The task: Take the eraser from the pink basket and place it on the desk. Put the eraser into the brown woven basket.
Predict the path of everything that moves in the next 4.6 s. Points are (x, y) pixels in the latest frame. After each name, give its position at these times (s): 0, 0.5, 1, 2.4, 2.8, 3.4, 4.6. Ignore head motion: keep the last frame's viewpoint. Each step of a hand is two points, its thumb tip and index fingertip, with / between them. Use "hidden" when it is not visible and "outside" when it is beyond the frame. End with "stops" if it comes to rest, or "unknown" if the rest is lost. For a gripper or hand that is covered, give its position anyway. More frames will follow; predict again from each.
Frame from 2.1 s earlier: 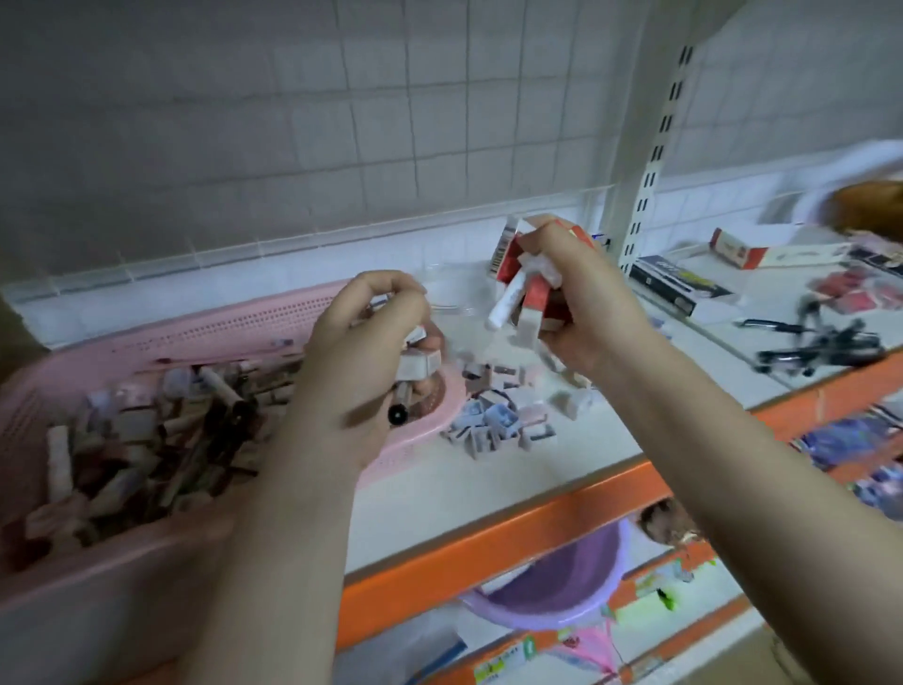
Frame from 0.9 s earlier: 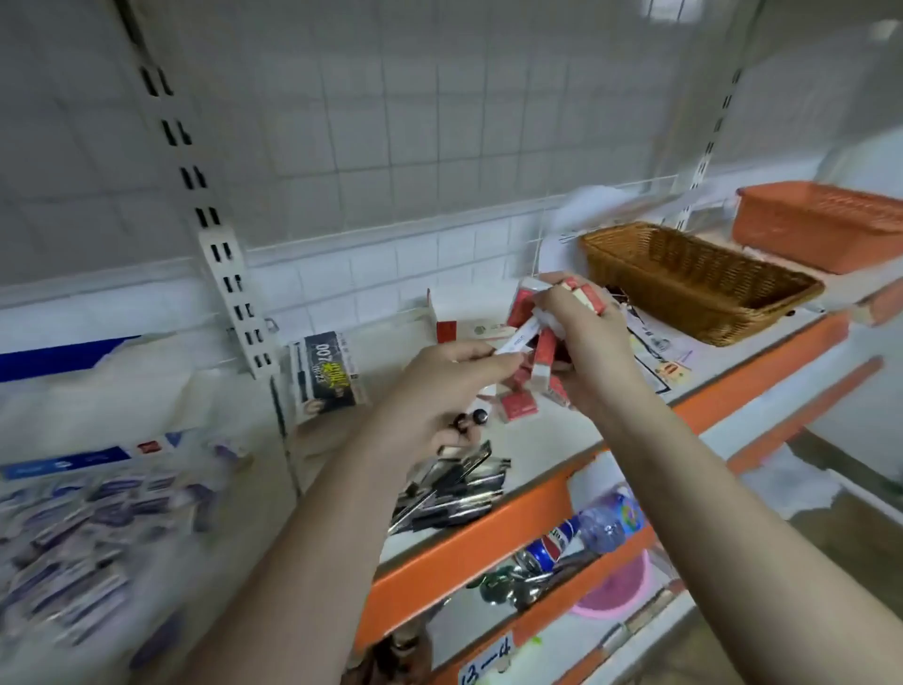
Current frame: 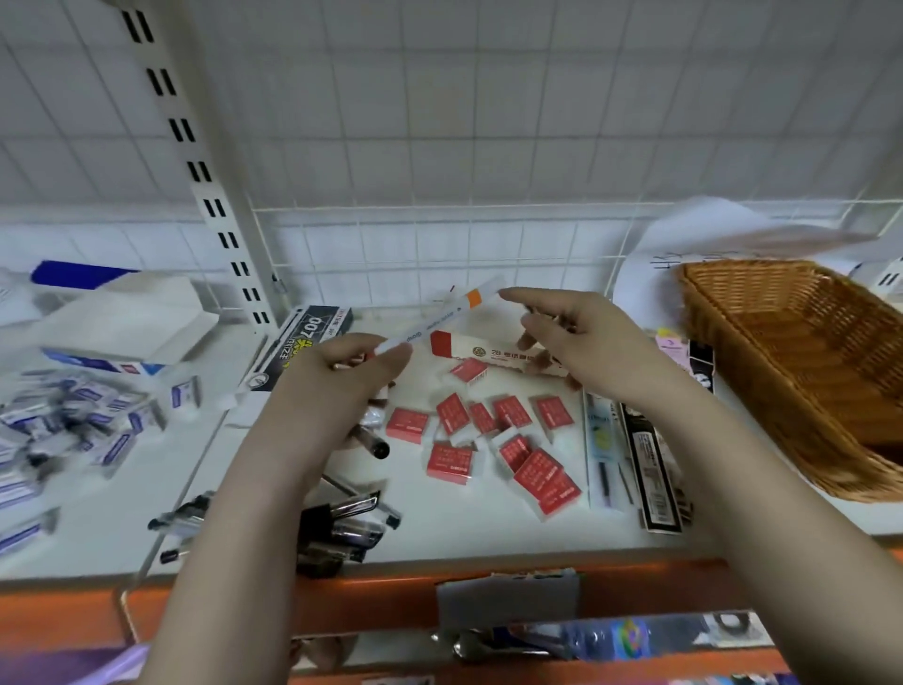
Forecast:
white marker with orange band: (437, 316) (428, 314) (418, 309) outside hidden hidden hidden
black gel pen: (370, 439) (357, 429) (341, 443) hidden outside outside hidden
handful of small white erasers: (372, 414) (367, 406) (354, 415) hidden outside (894, 462) outside
red and white eraser: hidden hidden hidden hidden hidden (902, 378) outside
left hand: (409, 342)/(414, 346) (400, 337)/(407, 349) (389, 345)/(398, 358) unknown
right hand: (524, 310)/(494, 284) (547, 312)/(539, 339) (478, 377)/(494, 371) outside outside outside outside

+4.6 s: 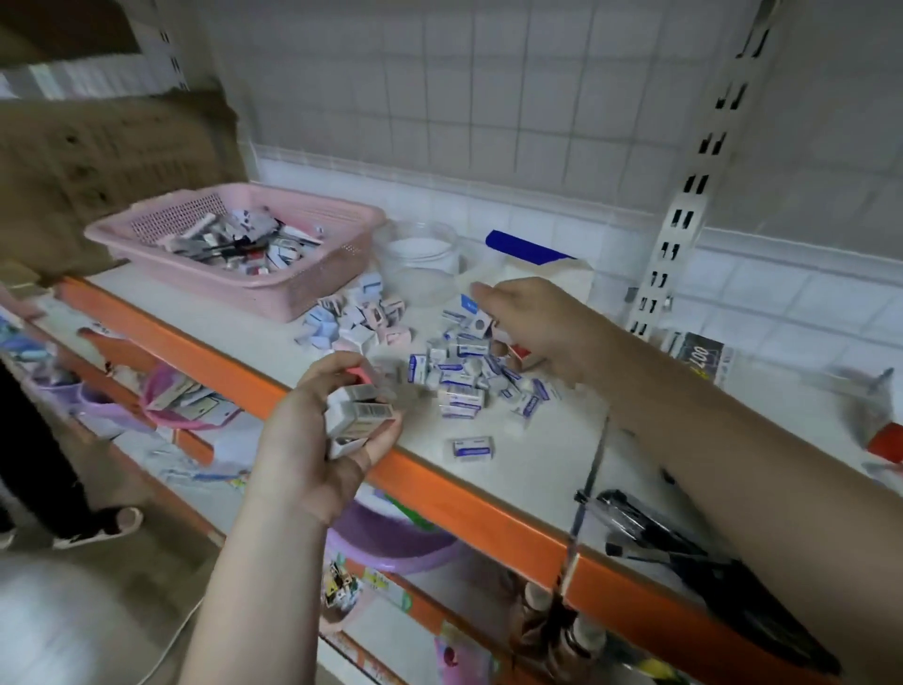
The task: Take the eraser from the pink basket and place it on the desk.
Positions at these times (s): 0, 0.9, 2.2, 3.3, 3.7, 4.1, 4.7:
handful of small white erasers: (356, 415) (302, 269) (813, 467) outside (788, 467) (748, 453) (491, 376)
red and white eraser: (364, 376) (301, 238) outside outside hidden hidden hidden
left hand: (358, 379)/(368, 355) (309, 232)/(315, 217) (836, 407)/(889, 427) outside (790, 409)/(847, 394) (754, 429)/(794, 422) (475, 327)/(497, 316)
right hand: (471, 283)/(478, 319) (319, 230)/(327, 243) (832, 474)/(865, 440) outside (808, 437)/(816, 403) outside (604, 332)/(595, 346)

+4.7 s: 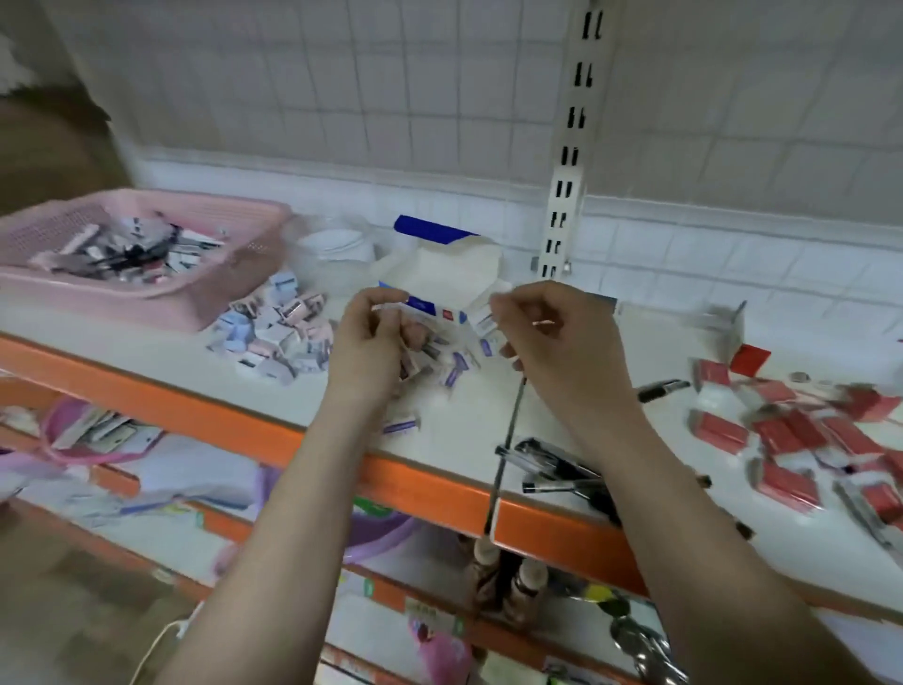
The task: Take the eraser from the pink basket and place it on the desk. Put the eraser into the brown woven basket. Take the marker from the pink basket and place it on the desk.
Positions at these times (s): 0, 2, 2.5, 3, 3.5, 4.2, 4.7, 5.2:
bunch of black gel pens: hidden (128, 183) (108, 182) (96, 232) (143, 203) (133, 173) (122, 177) (110, 181)
long pink refill packet: hidden hidden (150, 138) (161, 193) (108, 241) (139, 234) (139, 147) (153, 148)
bunch of white markers: hidden hidden (196, 224) (193, 214) (144, 250) (196, 275) (169, 221) (174, 221)
left hand: (385, 309)/(404, 296) (125, 206)/(134, 210) (101, 202)/(100, 210) (86, 261)/(80, 250) (128, 219)/(134, 210) (118, 192)/(124, 188) unknown
right hand: (493, 296)/(488, 310) (180, 258)/(209, 224) (164, 170)/(180, 188) (183, 237)/(190, 233) (133, 287)/(157, 272) (139, 279)/(163, 284) (114, 235)/(156, 233) (144, 225)/(156, 222)

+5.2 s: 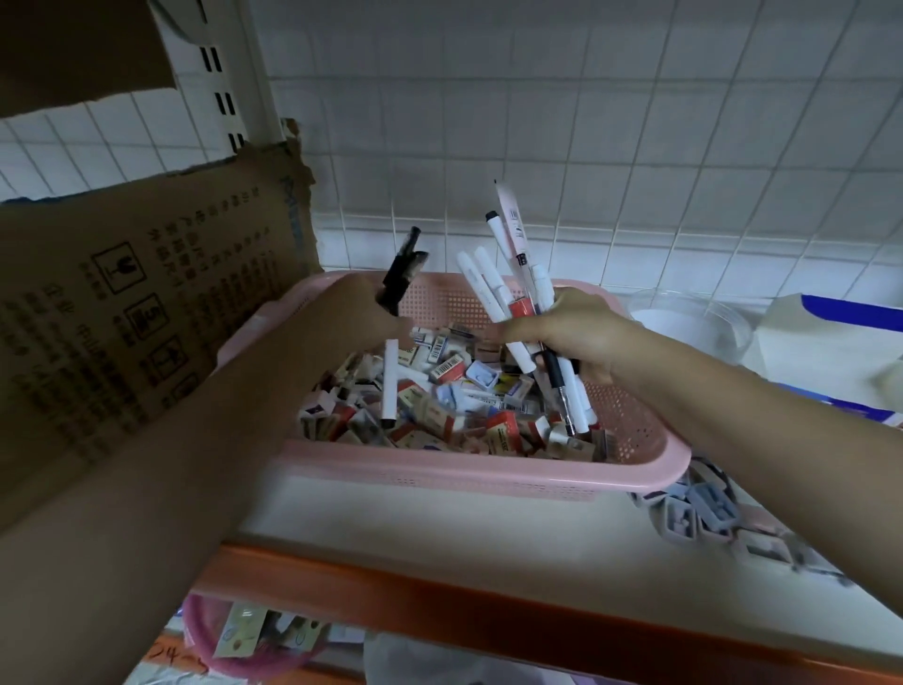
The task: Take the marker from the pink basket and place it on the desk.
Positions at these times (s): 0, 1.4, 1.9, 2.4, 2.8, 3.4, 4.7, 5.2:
bunch of black gel pens: (401, 275) outside outside outside outside outside outside outside
long pink refill packet: (514, 229) hidden outside outside outside outside hidden outside
bunch of white markers: (539, 332) outside outside outside outside outside outside outside
few white markers with black tips: (391, 374) hidden outside outside outside outside hidden hidden
left hand: (414, 325)/(400, 327) outside outside outside outside outside unknown
right hand: (485, 339)/(494, 332) outside outside outside outside outside unknown

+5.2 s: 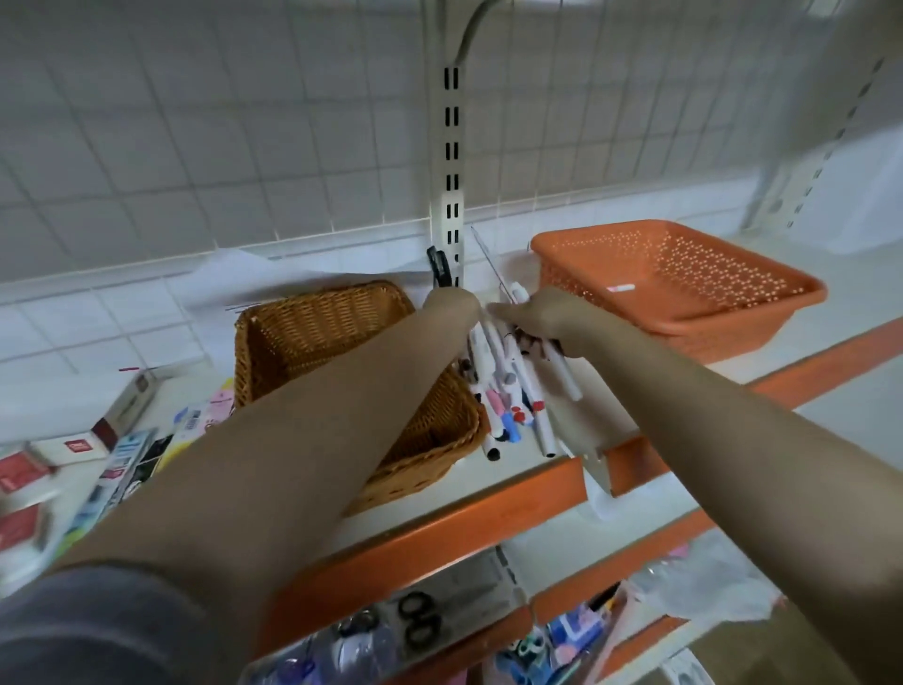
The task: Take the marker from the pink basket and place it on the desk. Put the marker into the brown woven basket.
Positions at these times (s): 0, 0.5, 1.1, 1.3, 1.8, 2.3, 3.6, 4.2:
bunch of black gel pens: (387, 285) (432, 275) (362, 230) (335, 257) (182, 357) outside outside outside
long pink refill packet: (494, 268) (530, 251) (442, 294) (397, 340) (273, 426) hidden outside outside
bunch of white markers: (547, 350) (563, 360) (541, 337) (522, 306) (518, 352) (518, 352) hidden hidden
few white markers with black tips: (392, 447) (491, 398) (491, 398) (491, 398) (491, 398) hidden hidden hidden
right hand: (487, 307)/(515, 333) (531, 262)/(527, 302) (480, 259)/(475, 293) (499, 224)/(489, 267) (290, 421)/(276, 428) (59, 493)/(93, 458) outside outside

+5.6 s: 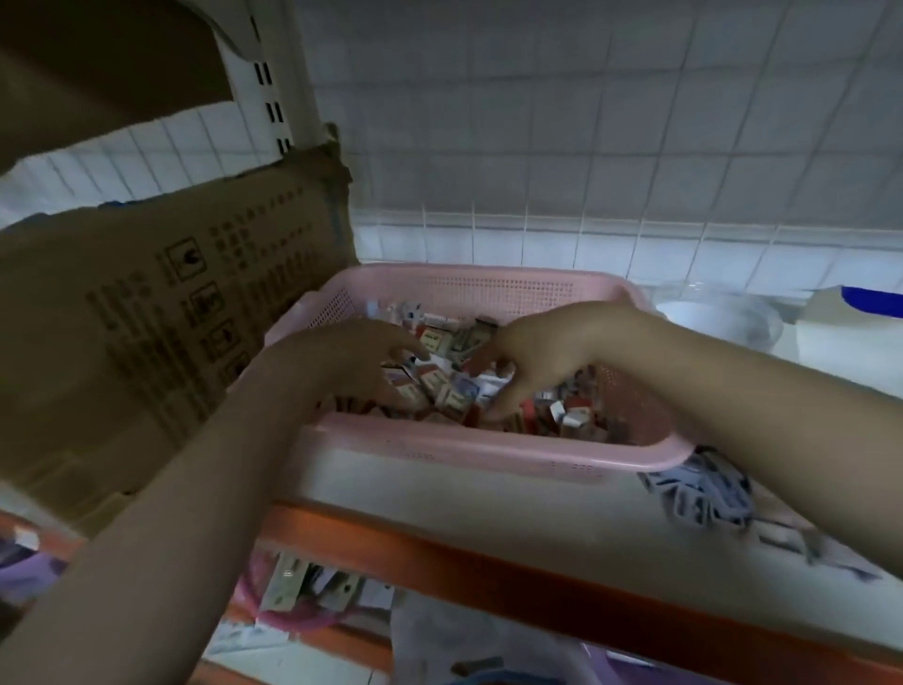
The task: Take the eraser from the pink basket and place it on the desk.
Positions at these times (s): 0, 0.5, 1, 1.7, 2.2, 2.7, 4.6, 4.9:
white marker with blue cap: hidden hidden (465, 396) (465, 396) (464, 386) (430, 299) (701, 383) outside
few red and white erasers: hidden hidden hidden hidden hidden (417, 293) (611, 345) outside
red-sleeved erasers: hidden hidden hidden hidden hidden (553, 332) (680, 339) outside
left hand: (411, 385)/(418, 350) (430, 401)/(455, 369) (448, 404)/(441, 355) (420, 401)/(479, 387) (424, 413)/(447, 383) (449, 317)/(451, 300) (637, 296)/(637, 305) outside
right hand: (479, 409)/(469, 365) (502, 432)/(492, 388) (521, 424)/(499, 374) (520, 449)/(497, 413) (483, 420)/(490, 415) (522, 354)/(524, 345) (671, 360)/(664, 380) outside

